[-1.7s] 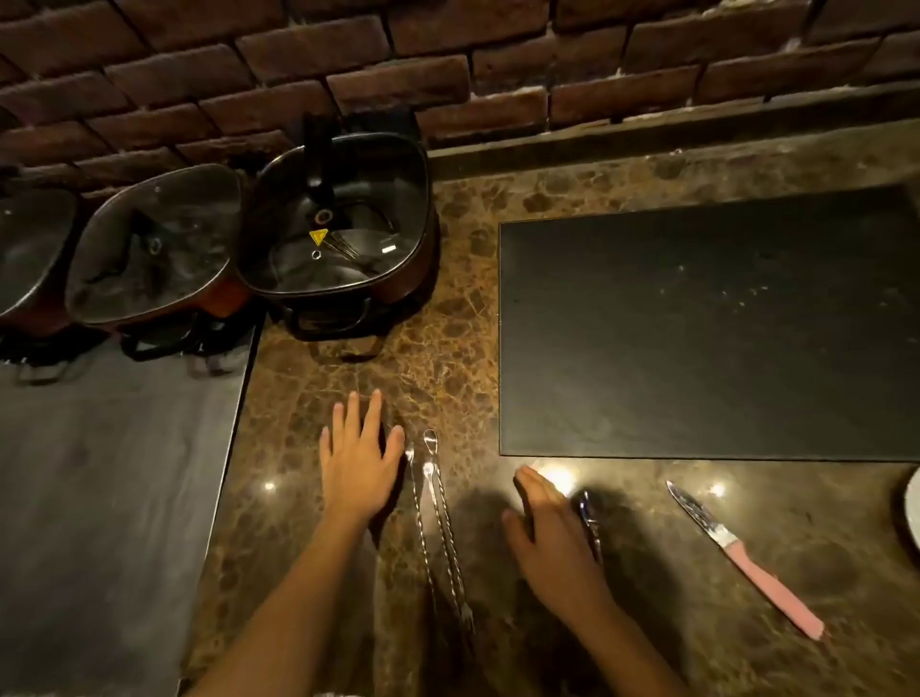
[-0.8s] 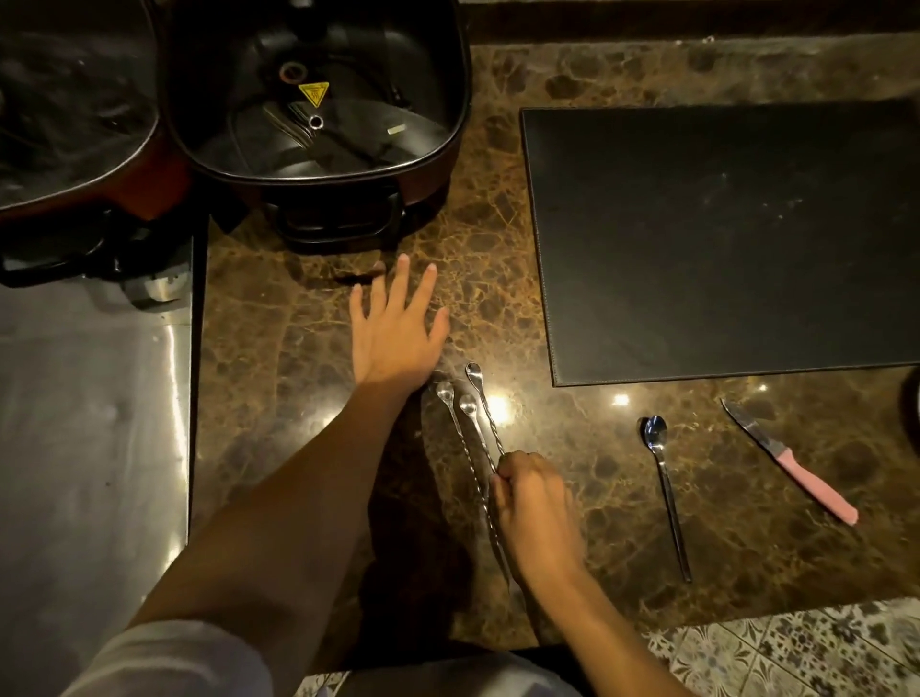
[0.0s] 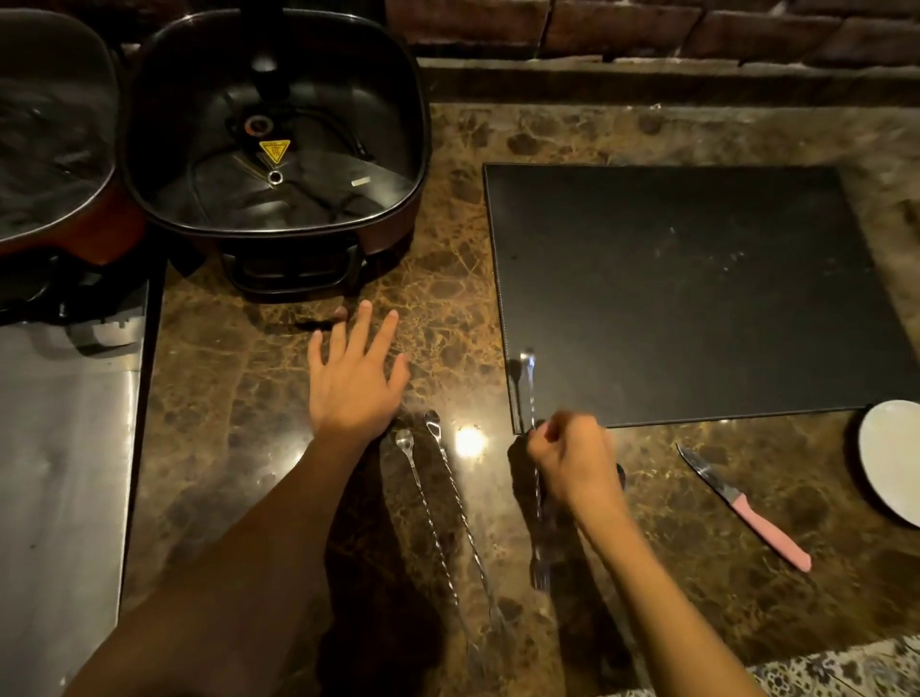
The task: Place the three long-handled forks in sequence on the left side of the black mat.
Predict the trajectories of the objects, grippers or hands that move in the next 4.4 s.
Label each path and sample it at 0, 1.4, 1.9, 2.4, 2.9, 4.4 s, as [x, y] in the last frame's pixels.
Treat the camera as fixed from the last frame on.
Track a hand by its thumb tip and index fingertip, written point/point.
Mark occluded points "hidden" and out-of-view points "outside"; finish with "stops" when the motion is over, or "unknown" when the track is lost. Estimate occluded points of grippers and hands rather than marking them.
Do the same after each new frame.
long twisted metal fork: [535, 467] [562, 353] stops
long twisted metal fork: [464, 517] [455, 509] [508, 436] [545, 363] [538, 353] [538, 353]
long twisted metal fork: [437, 540] [437, 540] [437, 540] [437, 540] [437, 540] [522, 363]
right hand: [537, 435]/[536, 452] [464, 526]/[461, 526] [515, 452]/[511, 462] [545, 357]/[550, 368] [442, 502]/[452, 512] [523, 343]/[528, 350]

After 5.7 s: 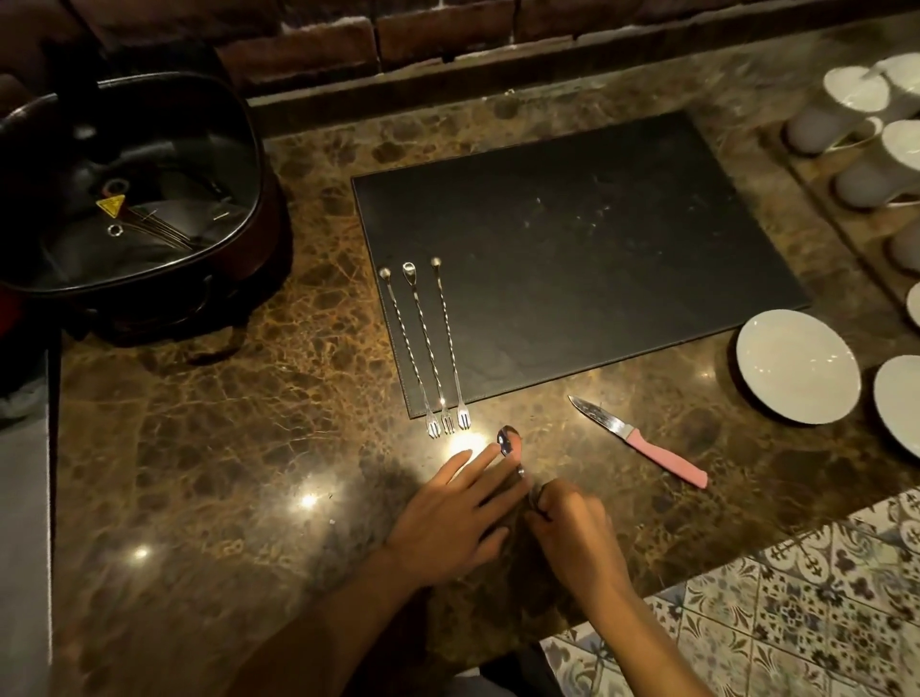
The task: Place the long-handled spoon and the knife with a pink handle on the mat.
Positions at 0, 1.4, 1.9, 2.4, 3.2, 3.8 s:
long-handled metal spoon: [529, 492] [513, 308] stops
pink-handled knife: [638, 441] [638, 441] [635, 442] [687, 443] [601, 290] [602, 291]
left hand: [500, 531]/[520, 478] [500, 521]/[516, 475] [493, 521]/[513, 478] [591, 450]/[579, 399] [641, 431]/[626, 381] [637, 430]/[624, 383]
right hand: [530, 509]/[536, 512] [517, 313]/[528, 321] [637, 419]/[645, 423] [661, 447]/[664, 445] [595, 302]/[596, 296] [596, 309]/[603, 298]

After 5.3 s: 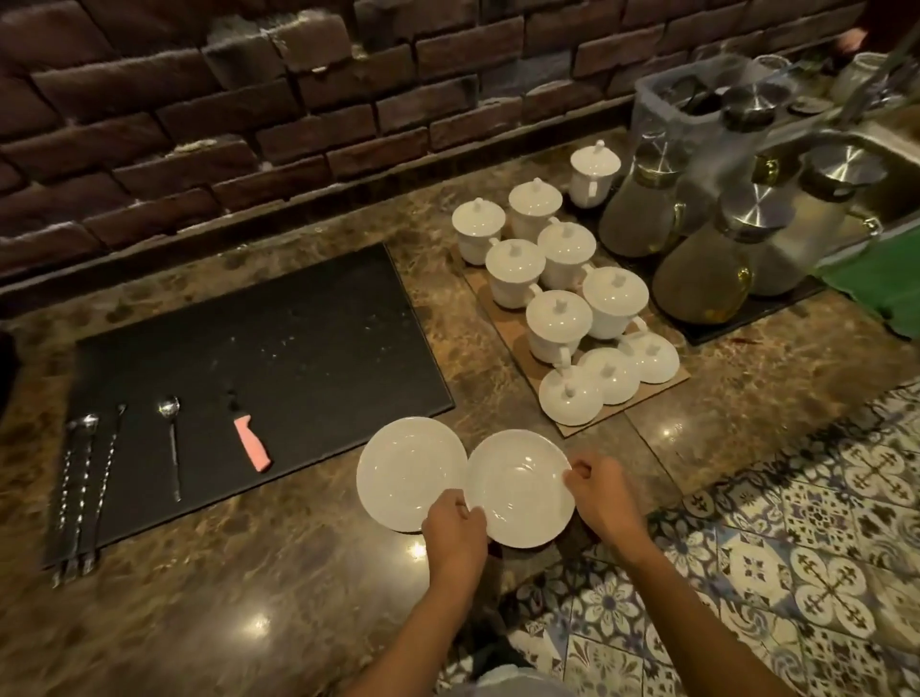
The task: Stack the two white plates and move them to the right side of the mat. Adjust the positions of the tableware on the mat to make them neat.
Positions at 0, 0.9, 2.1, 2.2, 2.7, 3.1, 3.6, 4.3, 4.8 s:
long twisted metal fork: [65, 502] [65, 502] [65, 502] [65, 502] [65, 502] [65, 502] [65, 502] [80, 501] [80, 479]
small white plate: [411, 473] [415, 479] [384, 377] stops
small white plate: [519, 489] [414, 472] [383, 373] stops
left hand: [472, 509]/[476, 510] [369, 504]/[362, 490] [346, 401]/[349, 380] [347, 402]/[350, 382] [299, 391]/[287, 383] [29, 522]/[5, 501] [13, 513]/[11, 482] stops
right hand: [571, 477]/[568, 489] [458, 450]/[452, 445] [429, 360]/[418, 364] [426, 359]/[416, 363] [432, 350]/[424, 360] [349, 459]/[345, 469] [88, 489]/[65, 505] [67, 484]/[79, 484] [71, 458]/[84, 466]

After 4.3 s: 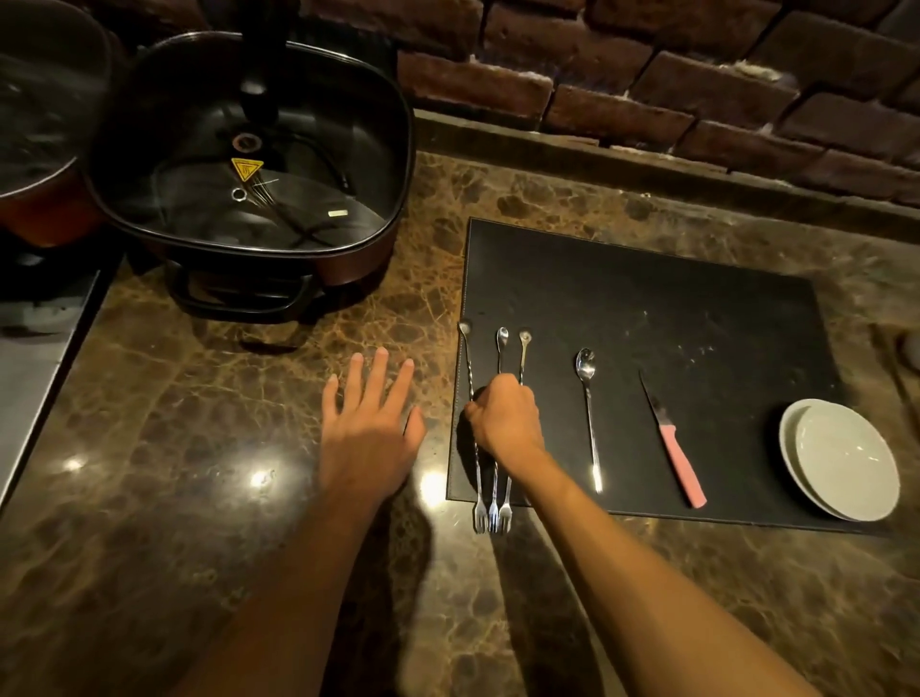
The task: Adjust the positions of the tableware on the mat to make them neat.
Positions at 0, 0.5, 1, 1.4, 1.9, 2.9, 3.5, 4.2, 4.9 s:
long twisted metal fork: [510, 474] [510, 474] [510, 474] [510, 474] [510, 474] [510, 474] [517, 430] [527, 398] [528, 396]
long twisted metal fork: [494, 469] [494, 469] [496, 431] [496, 432] [495, 429] [496, 395] stops
long twisted metal fork: [473, 427] [471, 398] stops
right hand: [472, 403]/[479, 408] [480, 373]/[480, 385] [478, 368]/[478, 378] [478, 369]/[477, 379] [489, 394]/[504, 399] [499, 360]/[506, 367] [516, 390]/[525, 403] [525, 369]/[531, 381] [526, 370]/[527, 386]

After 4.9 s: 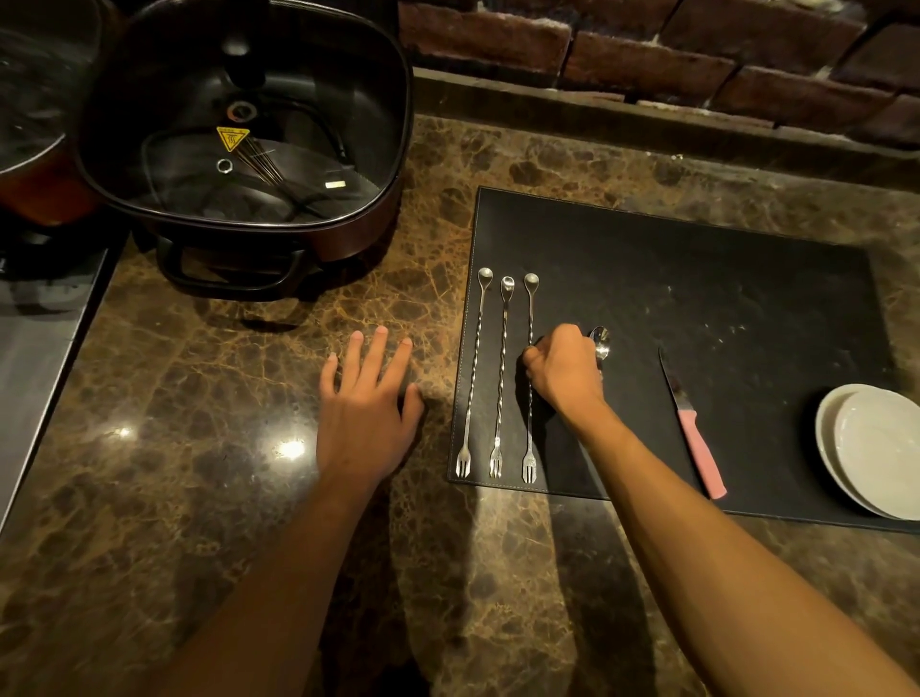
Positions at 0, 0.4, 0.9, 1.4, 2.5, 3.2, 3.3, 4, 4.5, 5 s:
long twisted metal fork: [530, 378] [530, 380] [529, 380] [538, 399] stops
long-handled metal spoon: [601, 354] [601, 354] [601, 354] [601, 354] [601, 354] [601, 354] [601, 354] [601, 354] [602, 403] [605, 404]
left hand: [406, 380]/[397, 337] [406, 382]/[397, 338] [407, 380]/[396, 338] [406, 381]/[395, 339] [406, 382]/[396, 339] [407, 383]/[395, 339] [407, 383]/[395, 339] [407, 382]/[395, 339] [404, 385]/[395, 343] [604, 588]/[632, 535]
right hand: [534, 350]/[535, 367] [534, 350]/[535, 368] [535, 338]/[536, 360] [508, 355]/[510, 366] [475, 341]/[484, 352] [480, 360]/[483, 368] [479, 360]/[484, 367] [476, 351]/[488, 360] [602, 392]/[602, 402] [607, 399]/[617, 404]

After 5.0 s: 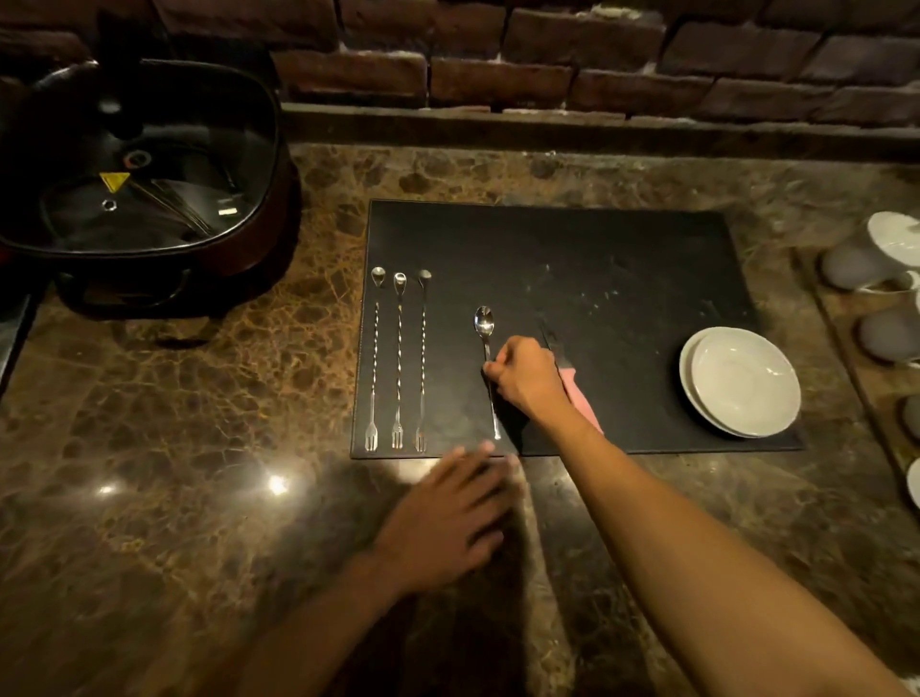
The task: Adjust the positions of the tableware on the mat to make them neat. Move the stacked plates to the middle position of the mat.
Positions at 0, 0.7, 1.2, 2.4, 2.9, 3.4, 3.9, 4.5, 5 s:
pink-handled knife: [572, 387] [572, 387] [572, 387] [569, 379] [547, 364] stops
small white plate: [746, 381] [746, 381] [746, 381] [746, 381] [746, 381] [746, 381] [746, 381] [724, 385] [716, 377]
left hand: [498, 532]/[519, 482] [521, 568]/[545, 516] [520, 566]/[537, 517] [579, 553]/[592, 500] [579, 552]/[589, 501] [580, 548]/[587, 499] [572, 549]/[581, 497] [689, 389]/[697, 362] [689, 374]/[728, 339]
right hand: [490, 367]/[499, 370] [491, 376]/[496, 376] [483, 360]/[489, 359] [569, 385]/[579, 381] [541, 367]/[557, 364] [540, 367]/[557, 364] [599, 392]/[599, 411] [817, 374]/[794, 367] [773, 360]/[751, 348]

